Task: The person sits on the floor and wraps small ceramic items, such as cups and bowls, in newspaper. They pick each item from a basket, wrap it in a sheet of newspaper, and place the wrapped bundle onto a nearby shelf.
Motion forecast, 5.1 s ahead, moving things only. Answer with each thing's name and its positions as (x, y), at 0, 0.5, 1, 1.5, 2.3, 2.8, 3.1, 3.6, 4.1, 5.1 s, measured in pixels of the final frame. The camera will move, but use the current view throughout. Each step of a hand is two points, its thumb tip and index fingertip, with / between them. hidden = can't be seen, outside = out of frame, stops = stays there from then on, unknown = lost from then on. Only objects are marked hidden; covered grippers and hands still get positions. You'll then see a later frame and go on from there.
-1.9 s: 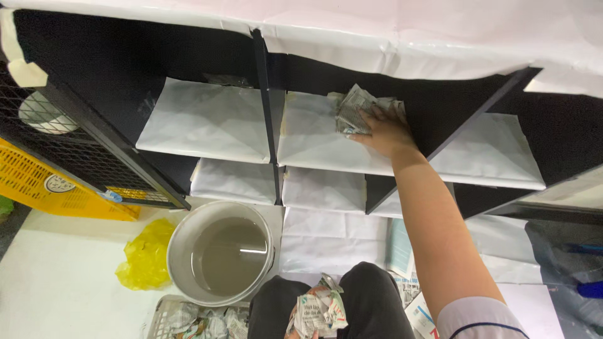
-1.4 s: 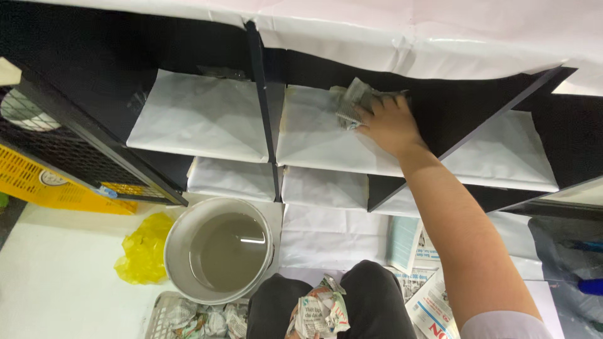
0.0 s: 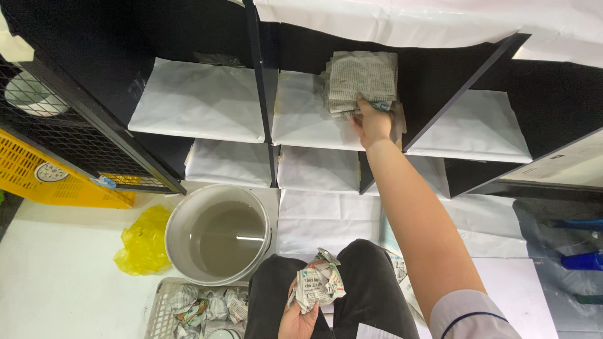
crumpled newspaper sheet: (318, 282) (318, 282) (318, 279) (317, 282) (314, 278) (316, 264) (330, 269) (328, 271) (317, 263) (347, 271)
left hand: (299, 294)/(300, 276) (298, 294)/(300, 276) (299, 287)/(300, 271) (298, 289)/(297, 271) (297, 286)/(296, 270) (308, 284)/(302, 263) (332, 300)/(321, 271) (323, 296)/(305, 269) (310, 289)/(292, 265) (348, 312)/(344, 284)
right hand: (360, 97)/(362, 103) (336, 105)/(356, 75) (326, 105)/(337, 84) (345, 93)/(352, 84) (341, 95)/(355, 76) (327, 259)/(327, 230) (340, 282)/(338, 255) (358, 293)/(357, 289) (354, 291)/(349, 273) (343, 284)/(349, 254)

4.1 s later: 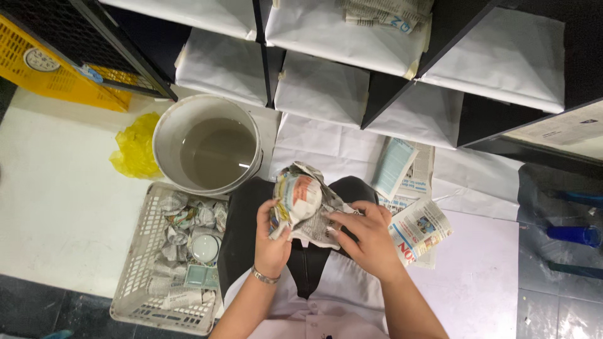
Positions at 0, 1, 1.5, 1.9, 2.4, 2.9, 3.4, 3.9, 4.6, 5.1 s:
crumpled newspaper sheet: (303, 204) (333, 217) (302, 203) (274, 266) (301, 255) (289, 235) (284, 254) (296, 240) (294, 242) (297, 239)
white ceramic cup: hidden hidden (347, 212) (351, 210) (313, 217) (258, 237) (212, 254) (213, 252) (205, 253) (199, 250)
left hand: (293, 228)/(278, 202) (325, 255)/(325, 228) (282, 225)/(276, 199) (288, 228)/(288, 201) (304, 233)/(311, 220) (263, 223)/(256, 212) (222, 254)/(214, 242) (214, 257)/(206, 250) (216, 251)/(215, 256) (221, 253)/(211, 252)
right hand: (335, 237)/(333, 219) (327, 229)/(340, 202) (373, 209)/(357, 189) (379, 197)/(353, 188) (324, 224)/(318, 201) (303, 246)/(308, 198) (303, 219)/(300, 209) (308, 214)/(306, 203) (306, 217)/(303, 204) (311, 215)/(308, 202)

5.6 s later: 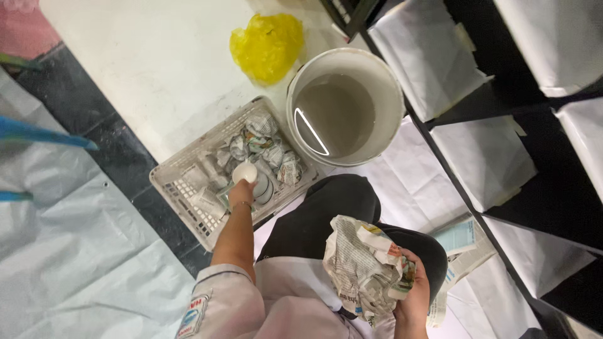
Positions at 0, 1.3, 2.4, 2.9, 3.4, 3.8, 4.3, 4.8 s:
crumpled newspaper sheet: (366, 268) (344, 261) (387, 283) (393, 291) (395, 283) (395, 281) (397, 288) (390, 274)
white ceramic cup: (245, 173) (237, 206) (255, 216) stops
left hand: (257, 180)/(248, 186) (245, 216)/(237, 210) (391, 247)/(390, 236) (392, 261)/(389, 247) (398, 235)/(398, 219) (397, 239)/(403, 220) (351, 287)/(375, 290) (374, 260)/(366, 255)
right hand: (396, 263)/(399, 249) (374, 252)/(375, 240) (410, 290)/(421, 271) (430, 288)/(427, 280) (430, 290)/(425, 280) (421, 292)/(427, 292) outside/(406, 320) (406, 314)/(401, 311)

